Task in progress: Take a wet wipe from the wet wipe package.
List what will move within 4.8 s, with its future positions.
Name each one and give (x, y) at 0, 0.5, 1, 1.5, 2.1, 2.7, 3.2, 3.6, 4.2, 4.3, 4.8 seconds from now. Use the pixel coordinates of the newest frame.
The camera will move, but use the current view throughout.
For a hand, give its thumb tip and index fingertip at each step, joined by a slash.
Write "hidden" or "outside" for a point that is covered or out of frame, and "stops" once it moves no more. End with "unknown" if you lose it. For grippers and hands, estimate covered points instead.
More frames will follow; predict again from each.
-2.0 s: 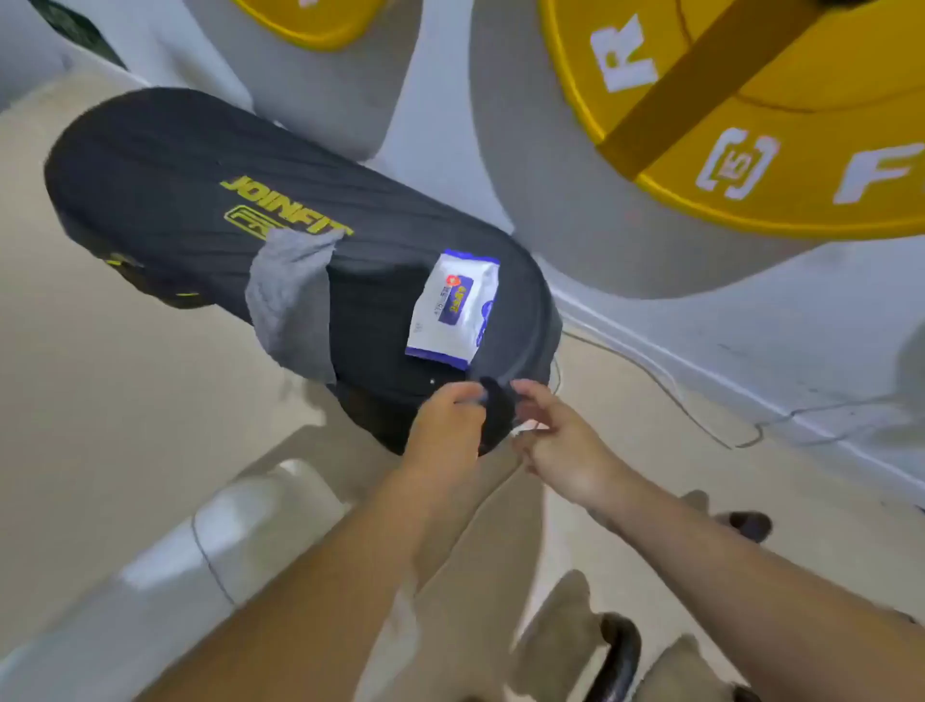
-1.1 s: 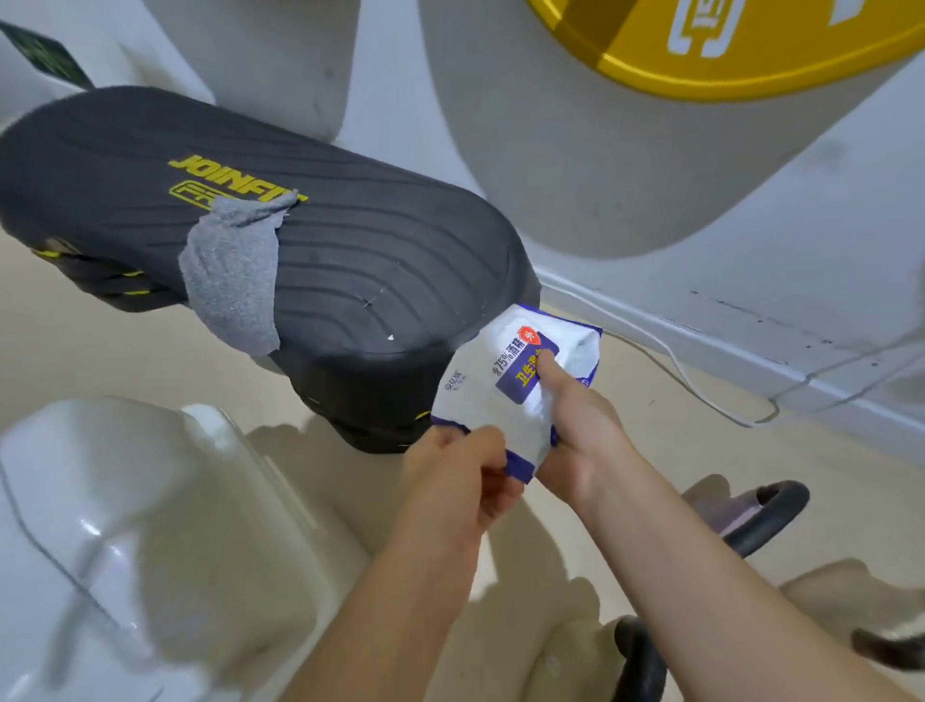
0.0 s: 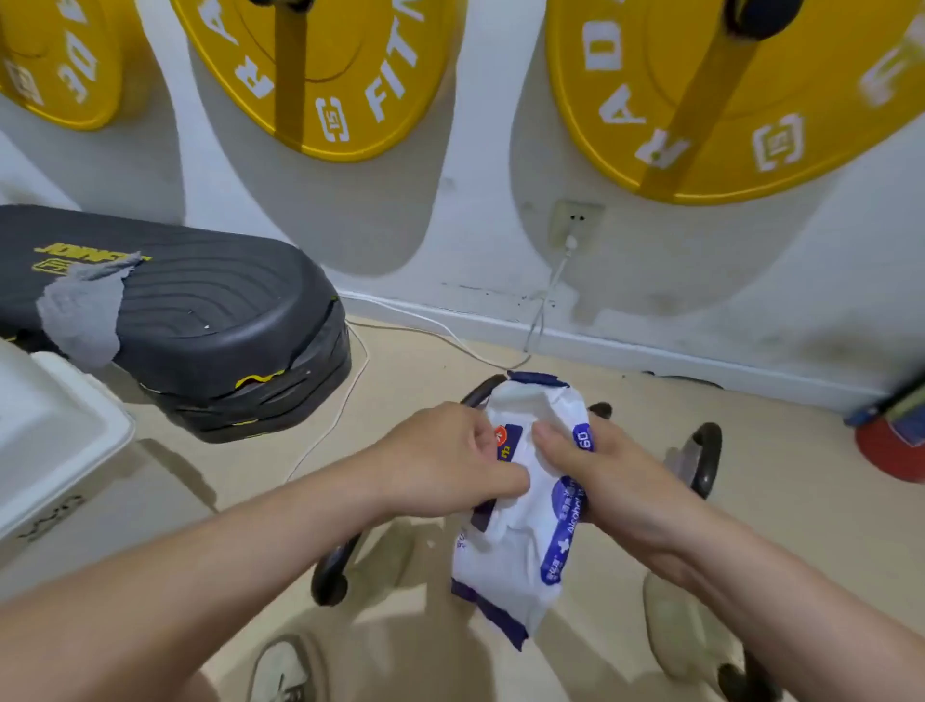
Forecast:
white and blue wet wipe package: (523, 499) (605, 536) (594, 502) (597, 512) (612, 538) (609, 541) (644, 600) (642, 626) (663, 583) (676, 596) (705, 606)
white wet wipe: hidden hidden hidden hidden (550, 447) (566, 507) (549, 495) (542, 478) (615, 446) (564, 422) (362, 316)
left hand: (514, 483)/(489, 473) (516, 418)/(544, 363) (581, 480)/(565, 475) (566, 461)/(557, 485) (547, 369)/(537, 420) (566, 461)/(554, 471) (516, 325)/(527, 367) (513, 359)/(505, 347) (580, 402)/(563, 458) (516, 338)/(504, 410) (306, 250)/(323, 260)
right hand: (534, 421)/(502, 425) (665, 442)/(613, 430) (629, 437)/(593, 439) (626, 441)/(601, 436) (588, 457)/(572, 404) (595, 489)/(557, 428) (606, 501)/(593, 513) (622, 475)/(582, 501) (659, 411)/(619, 466) (664, 431)/(608, 470) (656, 502)/(719, 509)

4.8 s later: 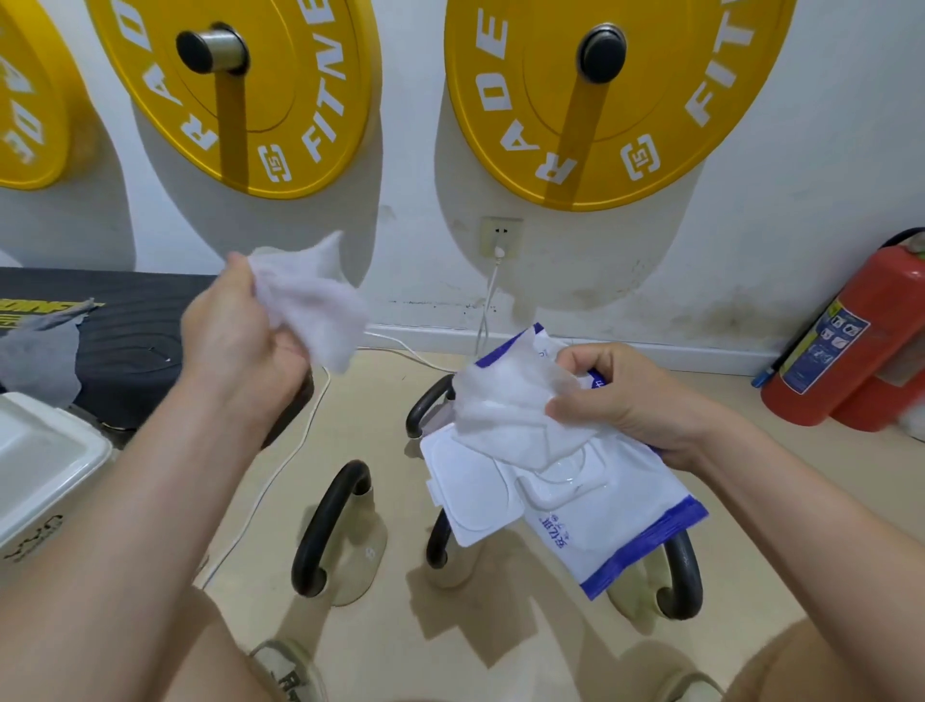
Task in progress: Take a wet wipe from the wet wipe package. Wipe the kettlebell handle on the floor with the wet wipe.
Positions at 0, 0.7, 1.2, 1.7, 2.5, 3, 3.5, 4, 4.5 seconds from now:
white and blue wet wipe package: (578, 475) (535, 434) (509, 452) (454, 427) (335, 440) (196, 320) stops
white wet wipe: (311, 301) (467, 504) (428, 467) (343, 462) (268, 486) (189, 387) (324, 415) (425, 407) (635, 416)
left hand: (263, 255)/(277, 259) (553, 421)/(550, 432) (477, 395)/(490, 395) (411, 404)/(395, 373) (261, 441)/(274, 439) (180, 367)/(192, 367) (291, 387)/(311, 407) (415, 347)/(428, 362) (575, 328)/(578, 363)
right hand: (542, 412)/(572, 399) (550, 421)/(610, 299) (534, 423)/(535, 379) (428, 390)/(450, 364) (298, 430)/(294, 427) (225, 337)/(238, 341) (329, 387)/(324, 394) (422, 420)/(426, 416) (710, 477)/(695, 461)

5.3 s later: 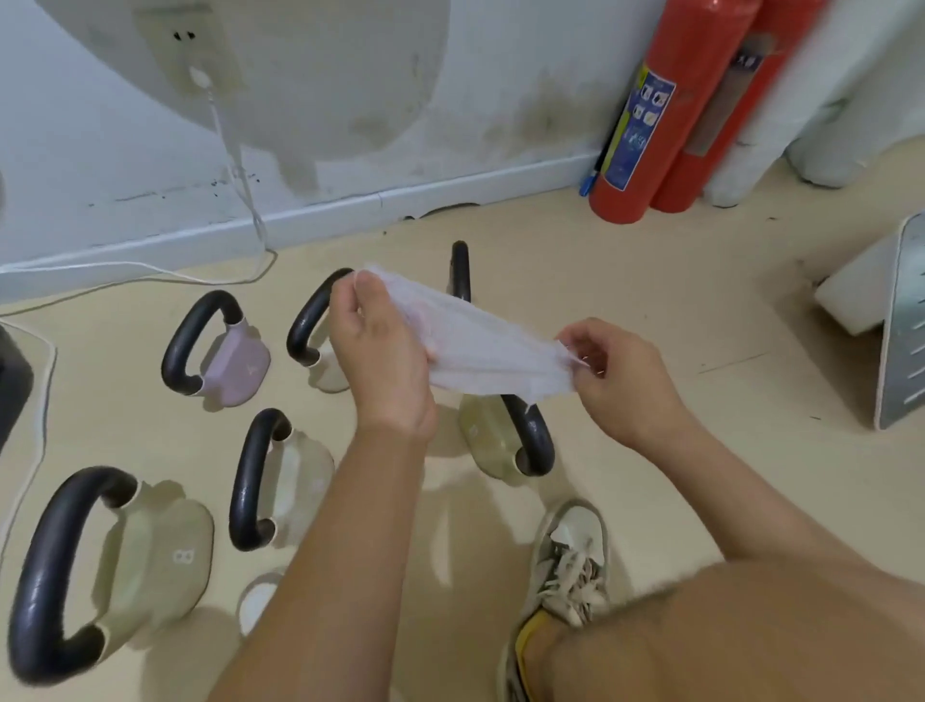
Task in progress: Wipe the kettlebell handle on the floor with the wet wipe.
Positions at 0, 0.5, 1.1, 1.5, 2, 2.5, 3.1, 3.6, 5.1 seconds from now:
white wet wipe: (470, 344) (524, 450) (523, 438) (516, 438) (493, 433) (478, 442) (490, 413) (517, 401) (525, 443)
olive green kettlebell with black handle: (506, 434) (506, 434) (506, 434) (496, 395) (495, 399) (483, 405) (484, 396) (482, 393) (487, 401)
left hand: (366, 278)/(388, 296) (423, 437)/(444, 449) (465, 434)/(457, 416) (499, 439)/(510, 426) (452, 414)/(454, 407) (438, 404)/(448, 397) (443, 401)/(434, 403) (506, 371)/(515, 377) (554, 423)/(546, 415)
right hand: (577, 368)/(553, 354) (617, 387)/(620, 417) (558, 391)/(549, 383) (510, 388)/(516, 420) (479, 414)/(488, 420) (464, 421)/(479, 429) (520, 393)/(511, 395) (528, 387)/(525, 386) (523, 395)/(505, 408)

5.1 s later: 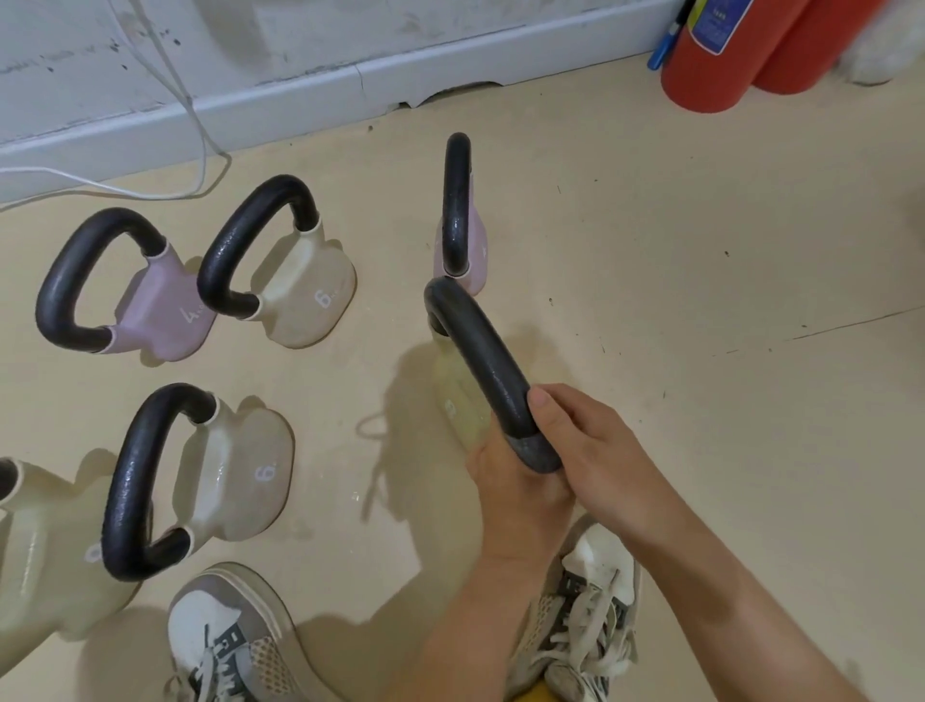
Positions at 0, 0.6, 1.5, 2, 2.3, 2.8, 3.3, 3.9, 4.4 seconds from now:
white wet wipe: (532, 452) (421, 397) (416, 406) (358, 411) (440, 416) (539, 384) (498, 391) (482, 431) (467, 471)
olive green kettlebell with black handle: (484, 379) (451, 409) (431, 430) (440, 414) (439, 428) (448, 413) (463, 406) (455, 409) (453, 426)
left hand: (578, 429)/(567, 415) (385, 417)/(400, 395) (382, 412)/(392, 393) (373, 418)/(367, 419) (426, 453)/(408, 433) (501, 390)/(505, 345) (473, 415)/(470, 360) (479, 419)/(458, 387) (427, 388)/(407, 363)
right hand: (533, 388)/(503, 404) (501, 422)/(499, 389) (408, 412)/(407, 385) (371, 394)/(375, 408) (437, 418)/(453, 417) (489, 413)/(499, 373) (477, 398)/(484, 379) (484, 393)/(479, 389) (401, 433)/(413, 433)

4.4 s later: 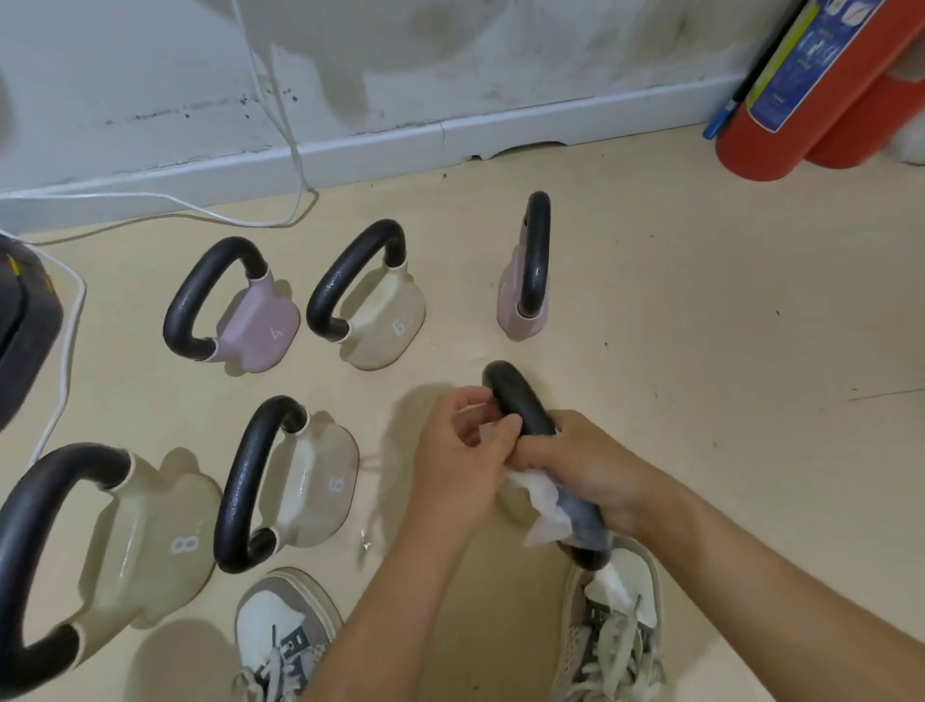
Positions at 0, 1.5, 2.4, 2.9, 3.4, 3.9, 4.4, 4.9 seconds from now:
white wet wipe: (549, 499) (547, 483) (566, 369) (579, 447) (613, 433) (646, 420) (650, 415) (667, 407)
olive green kettlebell with black handle: (538, 456) (562, 451) (552, 409) (588, 434) (516, 468) (557, 494) (598, 462) (603, 450)
left hand: (516, 420)/(499, 395) (548, 494)/(555, 464) (561, 380)/(548, 381) (580, 477)/(564, 420) (605, 405)/(617, 391) (651, 435)/(637, 388) (629, 370)/(637, 377) (634, 434)/(629, 441)
right hand: (492, 458)/(501, 459) (563, 471)/(531, 474) (605, 430)/(597, 403) (614, 386)/(572, 347) (645, 367)/(627, 345) (654, 400)/(643, 377) (629, 453)/(616, 385) (665, 396)/(655, 392)

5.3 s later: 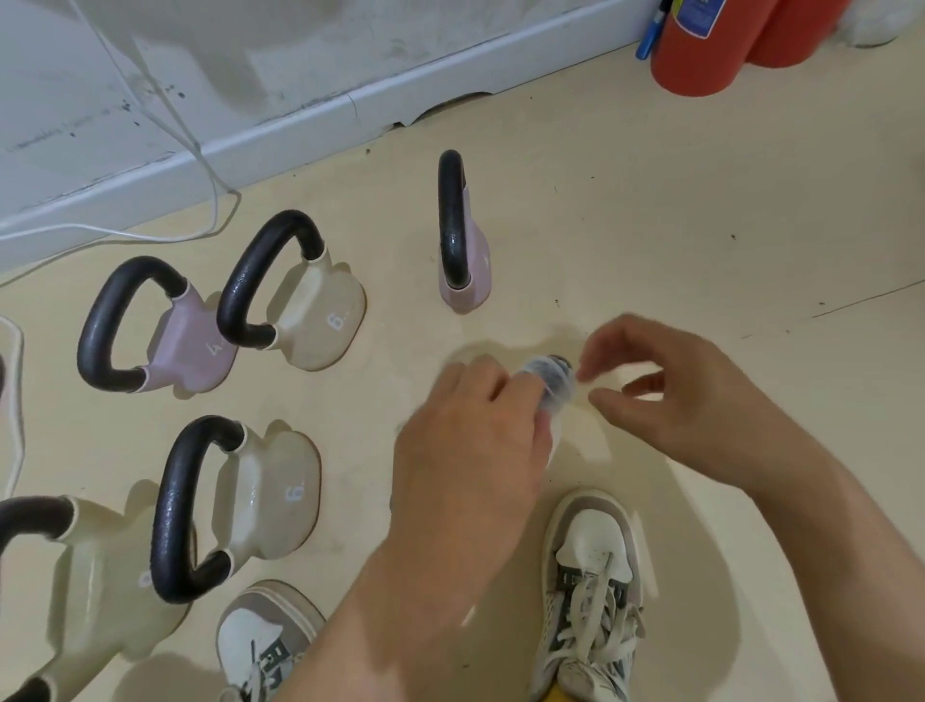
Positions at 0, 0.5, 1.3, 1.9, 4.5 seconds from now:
white wet wipe: (549, 385) (543, 381) (438, 489) (467, 387) hidden
olive green kettlebell with black handle: (520, 412) (477, 439) (489, 441) (477, 410) (486, 331)
left hand: (553, 410)/(534, 404) (505, 451)/(506, 420) (455, 483)/(431, 508) (410, 336)/(413, 296) (473, 367)/(469, 370)
right hand: (596, 398)/(576, 360) (528, 391)/(517, 377) (449, 463)/(460, 467) (455, 423)/(459, 442) (550, 345)/(525, 333)

